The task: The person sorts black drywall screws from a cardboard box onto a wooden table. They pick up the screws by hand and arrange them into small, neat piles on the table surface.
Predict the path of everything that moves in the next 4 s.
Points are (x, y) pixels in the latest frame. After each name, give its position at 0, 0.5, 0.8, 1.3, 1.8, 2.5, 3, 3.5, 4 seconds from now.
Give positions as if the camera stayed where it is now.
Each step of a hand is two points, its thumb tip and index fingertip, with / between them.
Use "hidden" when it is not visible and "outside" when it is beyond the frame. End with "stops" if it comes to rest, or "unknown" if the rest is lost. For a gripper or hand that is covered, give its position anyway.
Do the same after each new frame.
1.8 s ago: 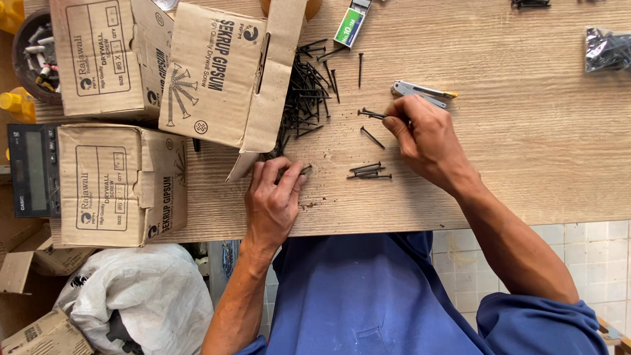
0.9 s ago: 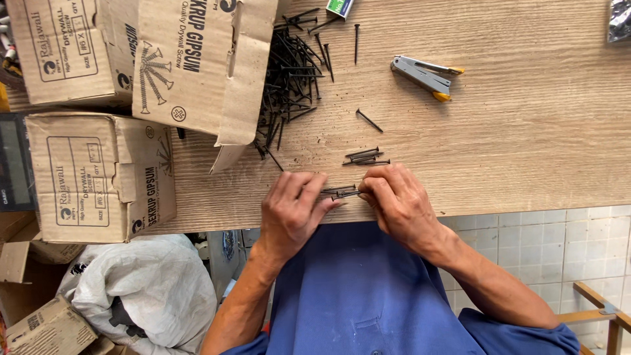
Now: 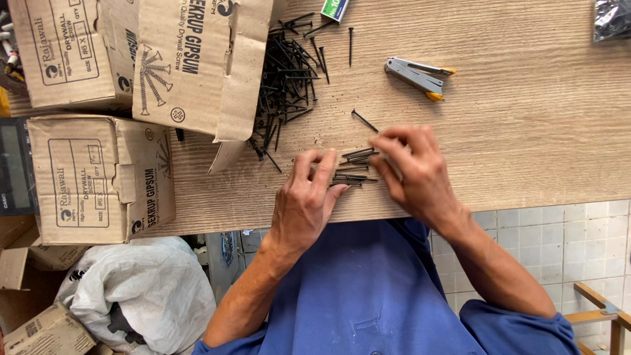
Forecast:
bundle of black screws: (357, 166) (358, 165) (369, 164) (365, 173) (370, 175) (453, 158) (481, 112) (514, 58) outside
left hand: (344, 184)/(335, 148) (355, 179)/(352, 138) (361, 183)/(363, 146) (360, 188)/(357, 158) (360, 182)/(364, 170) (431, 155)/(445, 140) (498, 74)/(524, 30) (501, 58)/outside (507, 83)/(521, 50)
right hand: (373, 155)/(373, 141) (359, 179)/(357, 148) (373, 184)/(377, 137) (379, 190)/(378, 156) (374, 188)/(366, 155) (434, 162)/(440, 144) (523, 40)/(526, 36) (546, 12)/outside (552, 3)/outside

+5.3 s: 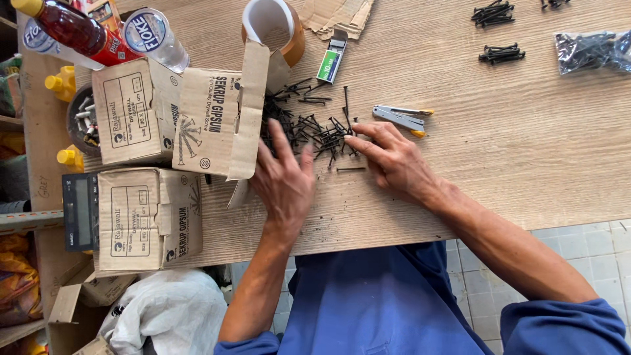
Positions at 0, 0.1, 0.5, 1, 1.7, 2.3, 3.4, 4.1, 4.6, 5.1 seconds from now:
open cardboard screw box: (219, 120) (219, 120) (219, 120) (219, 120) (219, 120) (219, 120) (233, 121) (218, 123) stops
heap of black screws: (301, 130) (299, 130) (281, 116) (294, 133) (283, 142) (288, 139) (314, 134) (307, 118) (328, 130) (331, 131)
left hand: (310, 142)/(273, 115) (306, 134)/(262, 111) (284, 142)/(273, 124) (292, 172)/(283, 161) (288, 186)/(287, 176) (296, 181)/(281, 166) (342, 174)/(312, 141) (320, 146)/(297, 116) (334, 106)/(299, 70) (331, 109)/(310, 91)
right hand: (371, 151)/(346, 141) (361, 157)/(343, 142) (299, 151)/(285, 139) (263, 149)/(258, 142) (269, 165)/(261, 125) (279, 170)/(265, 128) (320, 152)/(315, 135) (318, 138)/(309, 111) (345, 101)/(334, 91) (369, 153)/(353, 127)

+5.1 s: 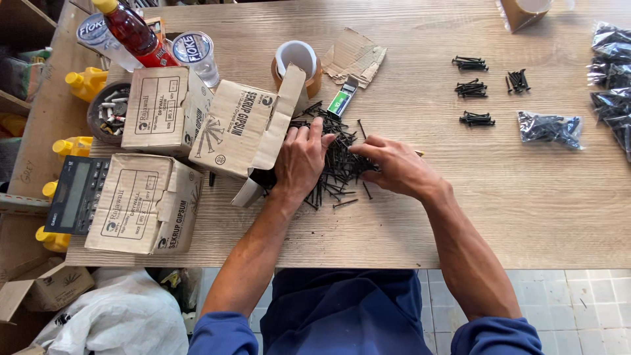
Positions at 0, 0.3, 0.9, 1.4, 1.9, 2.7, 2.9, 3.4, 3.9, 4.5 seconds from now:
heap of black screws: (333, 156) (313, 161) (297, 154) stops
left hand: (336, 137)/(320, 120) (344, 143)/(338, 115) (359, 178)/(358, 158) (349, 195)/(350, 185) (358, 220)/(359, 210) (372, 220)/(368, 211) (362, 226)/(366, 201) (361, 221)/(356, 203) (360, 216)/(354, 205) (336, 201)/(341, 199)
right hand: (363, 179)/(353, 155) (358, 159)/(356, 155) (385, 160)/(379, 157) (368, 195)/(370, 188) (387, 200)/(380, 197) (385, 212)/(383, 207) (383, 210)/(387, 206) (501, 106)/(507, 108) (475, 94)/(479, 98) (379, 212)/(377, 207)

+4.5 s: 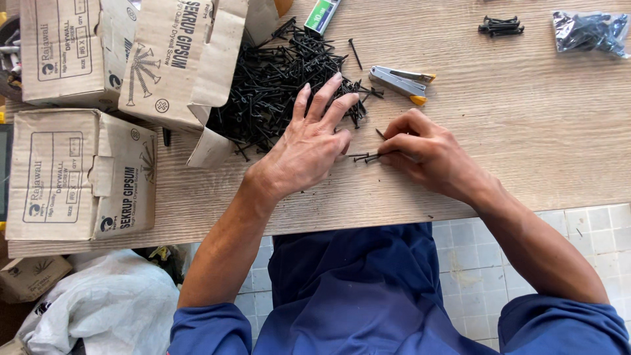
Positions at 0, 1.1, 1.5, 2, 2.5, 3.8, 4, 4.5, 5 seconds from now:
bundle of black screws: (368, 157) (384, 151) (384, 151) (372, 155) (376, 150) stops
left hand: (330, 149)/(335, 146) (363, 161)/(362, 145) (393, 177)/(381, 162) unknown
right hand: (384, 157)/(381, 151) (375, 118)/(375, 111) (400, 131)/(397, 128) (385, 147)/(378, 138) (358, 128)/(364, 105) (386, 115)/(386, 109) (382, 123)/(383, 116) (385, 136)/(385, 134) (423, 141)/(420, 124)

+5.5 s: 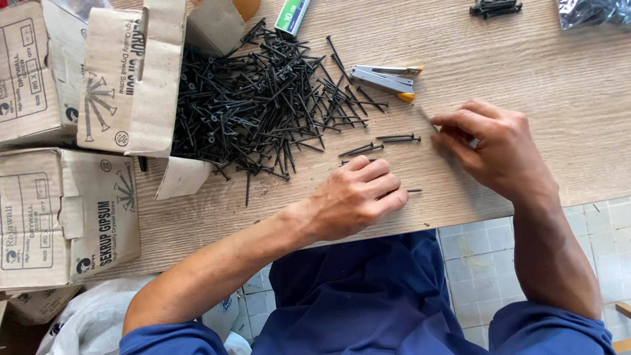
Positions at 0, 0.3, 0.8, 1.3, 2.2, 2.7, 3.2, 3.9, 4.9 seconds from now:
bundle of black screws: (363, 153) (363, 153) (413, 185) (417, 188) (413, 187) (410, 182) (366, 174) (375, 171) (504, 44)
left hand: (399, 195)/(394, 197) (397, 186)/(397, 188) (399, 187)/(403, 186) (403, 190)/(404, 192) (400, 185)/(416, 158) (370, 187)/(371, 138) (360, 194)/(347, 149) (376, 181)/(369, 161) (370, 158)/(353, 144)
right hand: (432, 136)/(433, 123) (417, 139)/(407, 128) (430, 164)/(427, 154) (389, 118)/(392, 107) (421, 181)/(420, 161) (423, 192)/(421, 178) (375, 186)/(372, 163) (389, 176)/(372, 158) (500, 45)/(510, 14)

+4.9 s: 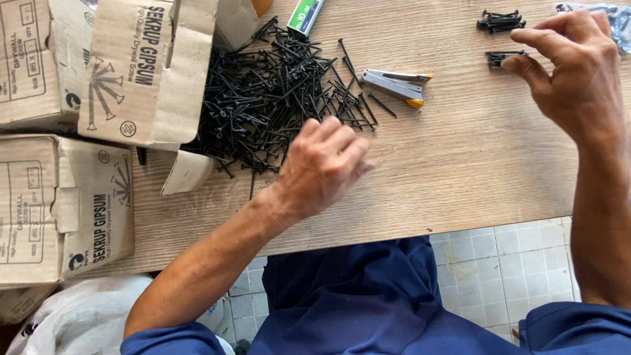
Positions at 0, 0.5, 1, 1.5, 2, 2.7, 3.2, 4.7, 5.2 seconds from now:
small bunch of black screws: hidden (350, 105) (396, 167) (404, 164) (405, 161) (407, 162) (407, 135) stops
left hand: (376, 163)/(360, 148) (336, 124)/(330, 116) (361, 161)/(364, 159) (343, 177)/(357, 159) (341, 180)/(346, 164) (341, 182)/(345, 163) (344, 182)/(347, 170) (329, 177)/(329, 160) (323, 165)/(327, 158)
right hand: (501, 61)/(512, 32) (359, 130)/(354, 108) (408, 173)/(403, 158) (415, 173)/(414, 153) (399, 161)/(399, 146) (399, 142)/(398, 129) (406, 140)/(404, 125) (355, 175)/(359, 168) (358, 176)/(360, 172)

